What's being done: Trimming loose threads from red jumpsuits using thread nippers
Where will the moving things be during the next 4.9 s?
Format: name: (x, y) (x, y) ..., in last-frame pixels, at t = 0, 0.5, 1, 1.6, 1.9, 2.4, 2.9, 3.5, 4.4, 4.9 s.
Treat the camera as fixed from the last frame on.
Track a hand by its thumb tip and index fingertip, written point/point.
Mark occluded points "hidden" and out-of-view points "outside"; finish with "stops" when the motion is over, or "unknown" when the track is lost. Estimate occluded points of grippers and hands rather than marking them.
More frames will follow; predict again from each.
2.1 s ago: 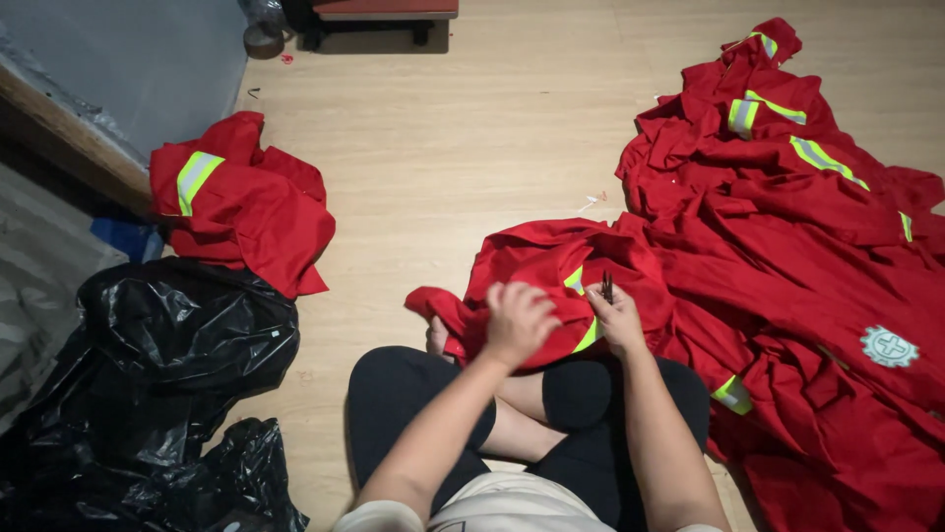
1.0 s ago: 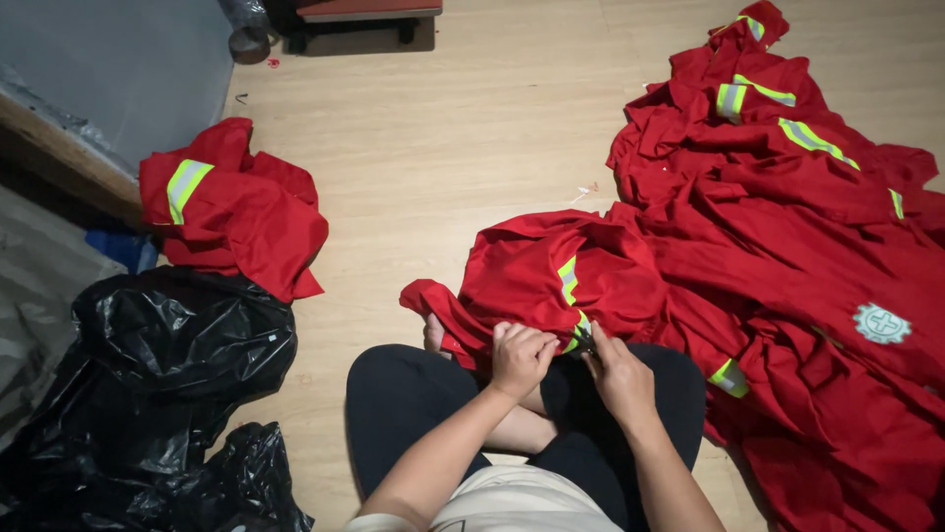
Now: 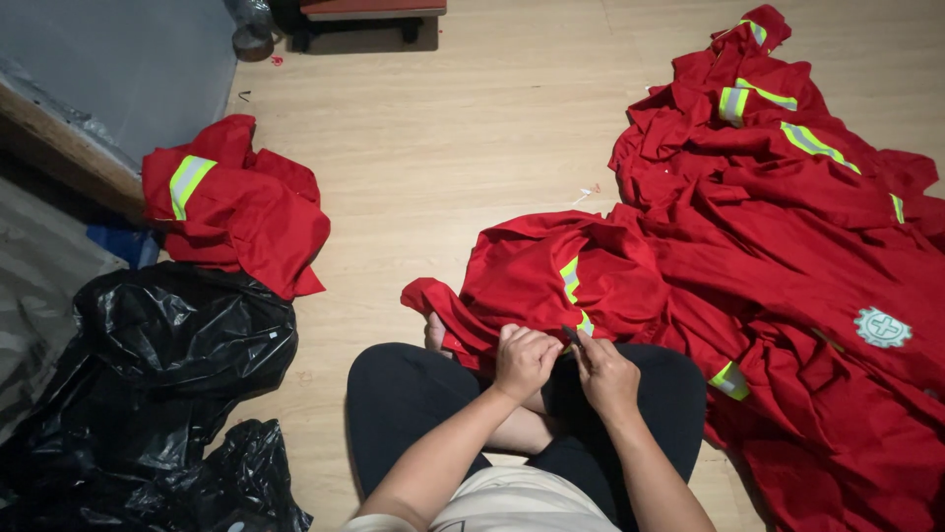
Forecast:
black thread nippers: (576, 343) (576, 314) (559, 310) (522, 345) (516, 350) (515, 351) (511, 351) (532, 322) (541, 316) (484, 279)
left hand: (562, 343)/(559, 347) (478, 300)/(467, 278) (496, 278)/(500, 282) (500, 281)/(505, 280) (498, 291)/(504, 287) (513, 310)/(510, 312) (513, 317)/(505, 314) (501, 309)/(497, 314) (452, 290)/(443, 292) (466, 298)/(476, 310)
right hand: (573, 347)/(576, 331) (554, 320)/(574, 303) (555, 315)/(553, 302) (524, 326)/(521, 325) (519, 331)/(517, 327) (518, 333)/(513, 329) (516, 335)/(511, 331) (541, 340)/(542, 306) (533, 328)/(541, 308) (470, 301)/(489, 291)

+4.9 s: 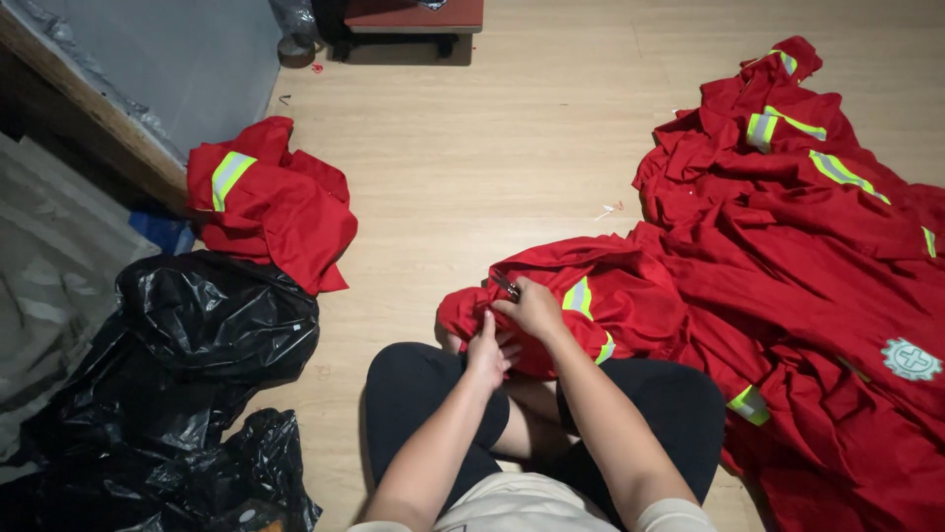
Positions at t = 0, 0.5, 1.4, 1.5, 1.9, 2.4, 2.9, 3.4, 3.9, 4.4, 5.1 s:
black thread nippers: (508, 288) (598, 297) (607, 309) (607, 307) (607, 312) (585, 293) (604, 279) (625, 295) (625, 313) (557, 350) (544, 343)
left hand: (489, 306)/(496, 319) (491, 305)/(489, 312) (483, 296)/(487, 291) (481, 300)/(485, 290) (508, 347)/(498, 342) (566, 414)/(567, 384) (557, 437)/(574, 383) (552, 351)/(547, 338) (555, 345)/(552, 345) (529, 326)/(520, 312) (525, 326)/(516, 318)
right hand: (493, 308)/(513, 300) (559, 301)/(580, 302) (572, 300)/(591, 312) (573, 298)/(590, 309) (578, 307)/(589, 314) (568, 297)/(581, 283) (599, 281)/(601, 286) (613, 292)/(622, 294) (609, 312)/(618, 306) (559, 363)/(563, 344) (548, 352)/(548, 339)

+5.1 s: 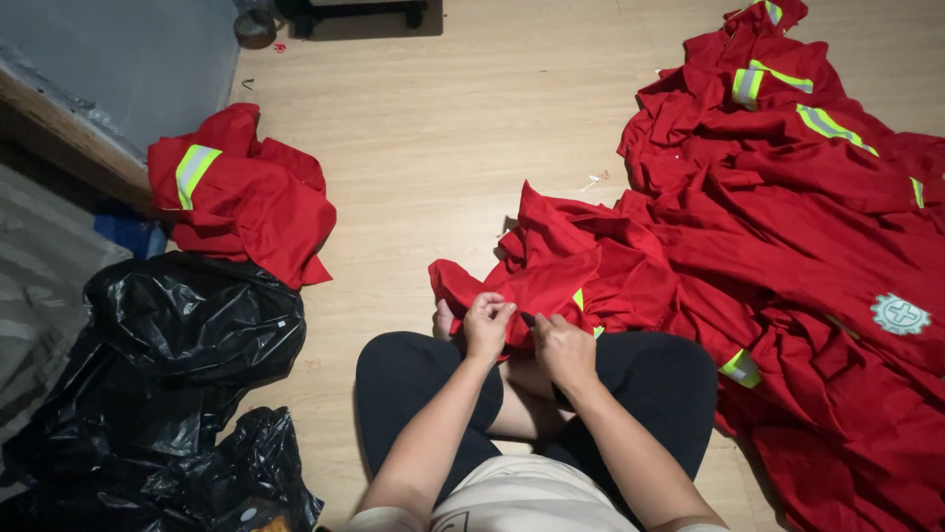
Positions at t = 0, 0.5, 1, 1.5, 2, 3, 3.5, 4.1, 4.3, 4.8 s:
black thread nippers: (532, 322) (552, 324) (552, 326) (531, 314) (560, 297) (567, 308) (586, 290) stops
left hand: (512, 305)/(503, 298) (532, 313)/(518, 307) (515, 306)/(512, 307) (516, 308)/(513, 308) (484, 300)/(492, 298) (489, 304)/(487, 296) (552, 388)/(567, 365) (515, 324)/(515, 316) (540, 344)/(537, 332) (517, 319)/(509, 315)
right hand: (536, 331)/(535, 318) (553, 337)/(558, 323) (554, 338)/(558, 324) (536, 326)/(537, 308) (557, 303)/(561, 295) (557, 313)/(564, 299) (568, 303)/(590, 291) stops

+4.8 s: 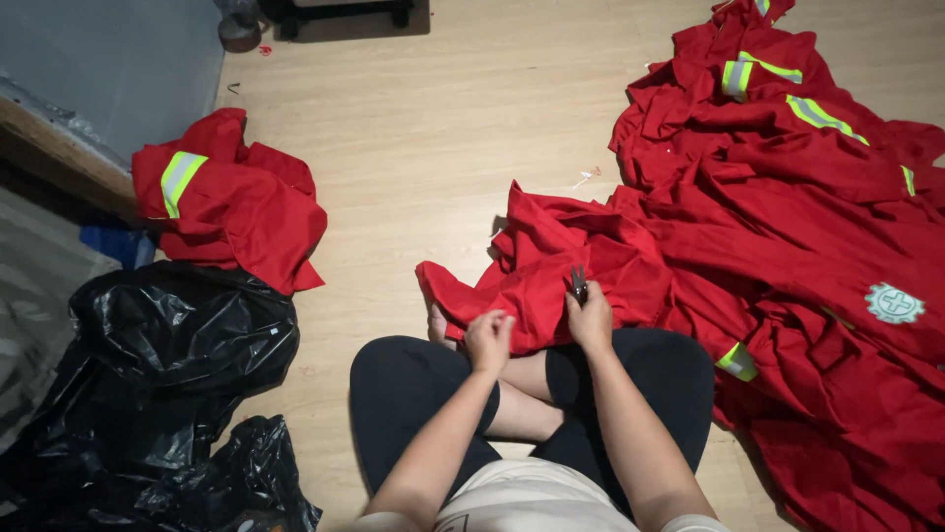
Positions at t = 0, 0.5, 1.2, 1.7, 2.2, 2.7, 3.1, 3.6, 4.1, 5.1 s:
black thread nippers: (579, 285) (578, 287) (576, 287) (576, 287) (579, 283) (603, 279) (581, 268) (594, 261) (586, 271) (557, 300)
left hand: (512, 316)/(504, 313) (499, 312)/(491, 310) (514, 315)/(509, 317) (513, 316)/(513, 313) (474, 291)/(427, 277) (544, 363)/(551, 336) (543, 365)/(553, 341) (541, 365)/(553, 342) (556, 297)/(557, 288) (534, 298)/(536, 298)
right hand: (568, 294)/(577, 288) (568, 296)/(577, 289) (566, 297)/(574, 289) (566, 296)/(574, 290) (569, 288)/(576, 287) (594, 292)/(598, 290) (580, 274)/(581, 258) (581, 271)/(580, 272) (574, 279)/(574, 281) (559, 311)/(563, 293)

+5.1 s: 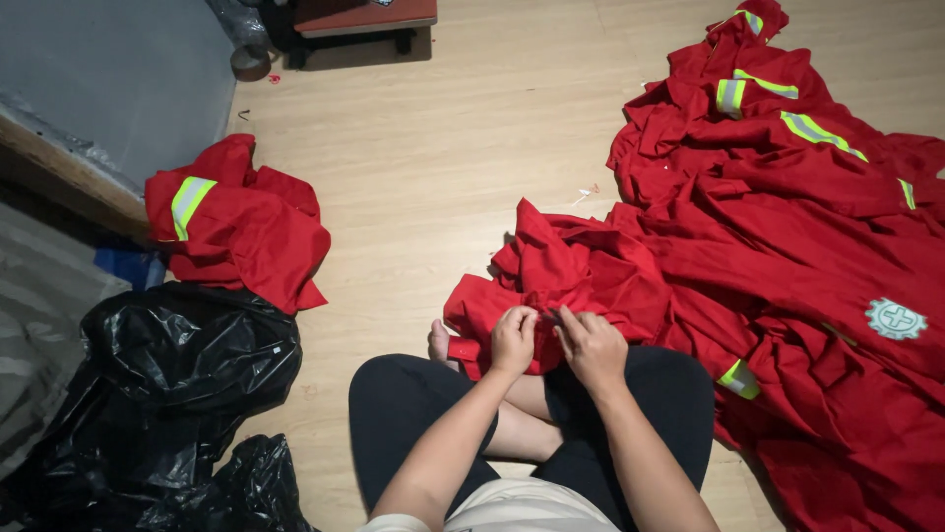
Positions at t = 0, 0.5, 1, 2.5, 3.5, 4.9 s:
black thread nippers: (555, 316) (550, 314) (581, 306) (582, 310) (618, 326) (616, 321)
left hand: (533, 314)/(535, 314) (536, 313)/(537, 314) (553, 328)/(553, 332) (493, 296)/(491, 287) (489, 288)/(487, 287) (471, 302)/(467, 306)
right hand: (558, 327)/(561, 309) (558, 323)/(558, 313) (575, 310)/(580, 295) (585, 322)/(586, 314) (619, 333)/(621, 326) (616, 330)/(620, 325)

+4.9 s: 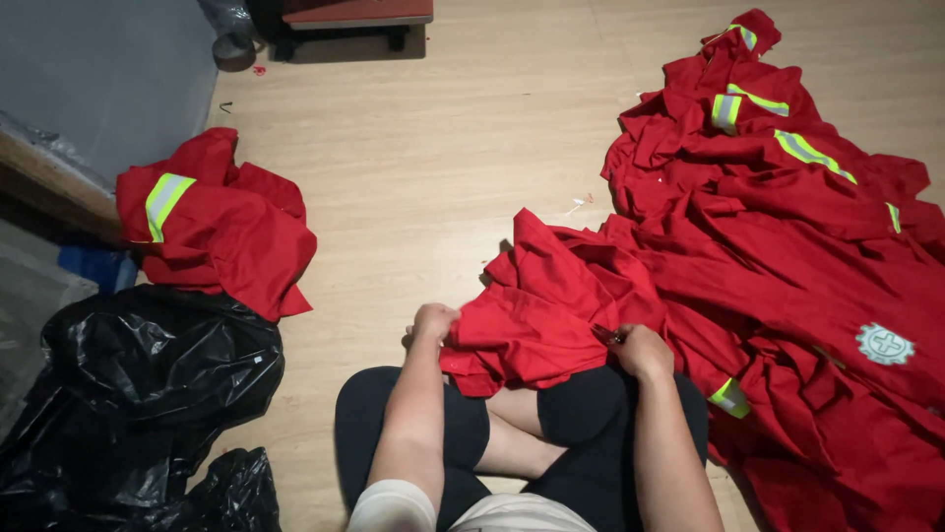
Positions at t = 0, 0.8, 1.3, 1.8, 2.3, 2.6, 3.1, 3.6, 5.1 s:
black thread nippers: (608, 335) (607, 334) (607, 332) (601, 335) (652, 312) (595, 311) (590, 310) (597, 316) (591, 325)
left hand: (461, 310)/(457, 313) (480, 301)/(467, 303) (419, 280)/(431, 289) (534, 359)/(531, 338) (549, 361)/(549, 359) (564, 379)/(563, 381) (543, 326)/(542, 324) (502, 293)/(506, 291) (492, 284)/(502, 290)
right hand: (609, 345)/(611, 339) (606, 343)/(609, 339) (609, 340)/(610, 333) (603, 344)/(606, 339) (655, 325)/(655, 312) (597, 316)/(589, 297) (574, 318)/(575, 320) (588, 335)/(587, 328) (583, 346)/(583, 339)

